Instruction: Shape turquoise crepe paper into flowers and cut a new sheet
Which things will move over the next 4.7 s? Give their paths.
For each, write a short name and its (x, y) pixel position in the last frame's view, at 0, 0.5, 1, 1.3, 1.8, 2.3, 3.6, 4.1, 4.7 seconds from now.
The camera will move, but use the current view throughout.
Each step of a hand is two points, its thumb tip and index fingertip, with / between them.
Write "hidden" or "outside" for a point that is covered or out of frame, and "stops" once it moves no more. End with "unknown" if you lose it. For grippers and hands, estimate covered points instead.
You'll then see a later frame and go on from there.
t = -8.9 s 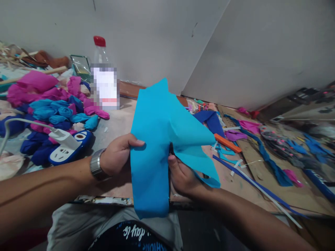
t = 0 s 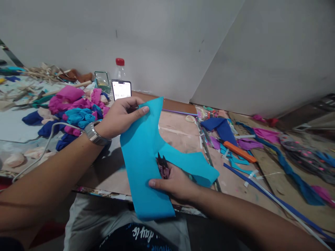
turquoise crepe paper sheet: (145, 157) (148, 153) (145, 155) (148, 155) (154, 158) (153, 157) (144, 150) (143, 149) (148, 150)
small thread snips: (163, 166) (161, 165) (160, 161) (160, 159) (167, 152) (175, 149) (161, 153) (160, 155) (162, 147)
left hand: (151, 108)/(146, 113) (149, 105)/(146, 108) (149, 104)/(146, 106) (148, 103)/(146, 101) (157, 116)/(161, 118) (156, 118)/(159, 117) (138, 107)/(148, 107) (139, 106)/(148, 106) (141, 107)/(150, 106)
right hand: (149, 182)/(150, 164) (149, 177)/(143, 156) (148, 170)/(148, 162) (148, 166)/(153, 166) (154, 155)/(157, 155) (160, 150)/(163, 145) (160, 154)/(155, 149) (156, 159)/(151, 152) (160, 152)/(156, 142)

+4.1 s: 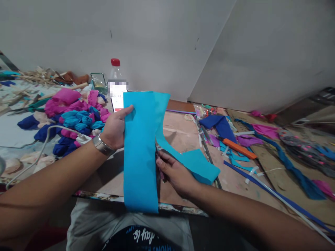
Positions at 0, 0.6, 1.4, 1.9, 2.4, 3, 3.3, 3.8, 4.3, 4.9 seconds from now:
turquoise crepe paper sheet: (142, 149) (147, 150) (148, 153) (145, 155) (145, 152) (145, 152) (146, 152) (146, 152) (145, 155) (145, 158)
small thread snips: (159, 155) (161, 147) (162, 146) (160, 145) (161, 147) (161, 146) (161, 146) (162, 143) (160, 144) (159, 145)
left hand: (136, 106)/(145, 105) (138, 106)/(147, 106) (145, 113)/(154, 113) (142, 112)/(150, 112) (142, 113)/(148, 112) (142, 114)/(148, 112) (143, 114)/(147, 112) (144, 114)/(148, 113) (144, 108)/(151, 106) (153, 112)/(158, 95)
right hand: (154, 159)/(150, 153) (159, 151)/(154, 142) (159, 143)/(155, 146) (158, 146)/(154, 148) (159, 146)/(157, 151) (159, 145)/(158, 153) (159, 145)/(158, 152) (160, 144)/(161, 153) (158, 146)/(156, 152) (156, 148)/(157, 157)

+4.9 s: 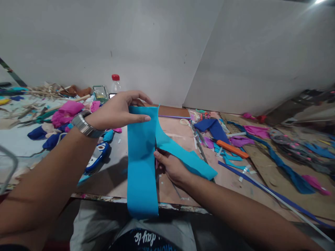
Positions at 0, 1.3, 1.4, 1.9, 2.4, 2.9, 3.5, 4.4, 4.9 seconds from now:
turquoise crepe paper sheet: (143, 159) (144, 161) (145, 161) (147, 162) stops
small thread snips: (156, 149) (158, 148) (158, 148) (159, 148) (160, 148) (159, 147) (159, 146) (159, 143) (159, 141)
left hand: (149, 120)/(152, 105) (149, 118)/(155, 115) (149, 119)/(155, 115) (148, 119)/(155, 113) (151, 121)/(159, 116) (149, 124)/(160, 116) (149, 125)/(161, 117) (151, 128)/(163, 120) (152, 128)/(165, 121)
right hand: (153, 150)/(154, 159) (156, 148)/(158, 158) (157, 148)/(157, 157) (158, 148)/(154, 144) (158, 148)/(153, 145) (157, 147)/(153, 145) (158, 147)/(155, 152) (158, 145)/(157, 151) (157, 144)/(154, 144)

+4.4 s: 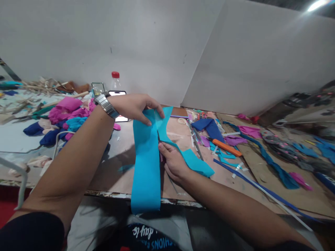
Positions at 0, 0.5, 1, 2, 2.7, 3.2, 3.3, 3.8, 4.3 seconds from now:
turquoise crepe paper sheet: (148, 159) (148, 160) (148, 160) (149, 162) (148, 162) (149, 162) (149, 162) (149, 164) (149, 166)
small thread snips: (159, 141) (159, 139) (160, 137) (161, 135) (161, 134) (162, 132) stops
left hand: (152, 125)/(163, 119) (152, 126)/(165, 119) (153, 127)/(166, 120) (155, 130)/(168, 124) (155, 131)/(169, 124) (157, 133)/(171, 127) (156, 133)/(171, 127) (157, 134)/(175, 129) (158, 136)/(175, 131)
right hand: (158, 143)/(156, 148) (157, 141)/(154, 142) (158, 140)/(157, 145) (160, 139)/(157, 140) (161, 139)/(158, 141) (161, 138)/(157, 140) (161, 138)/(157, 140) (161, 137)/(157, 138) (162, 136)/(158, 137)

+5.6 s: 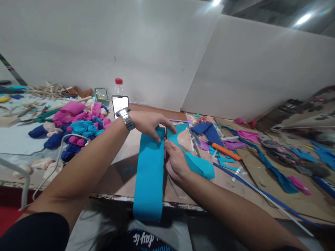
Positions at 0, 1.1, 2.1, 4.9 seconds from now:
turquoise crepe paper sheet: (150, 171) (156, 162) (245, 22) (171, 117)
curved turquoise crepe paper strip: hidden (189, 139) (162, 162) (123, 145)
small thread snips: (166, 135) (165, 149) hidden (162, 125)
left hand: (160, 142)/(179, 134) (161, 118)/(174, 102) (129, 136)/(129, 134) (76, 142)/(62, 115)
right hand: (164, 140)/(161, 141) (157, 150)/(153, 144) (243, 42)/(239, 42) (173, 145)/(172, 141)

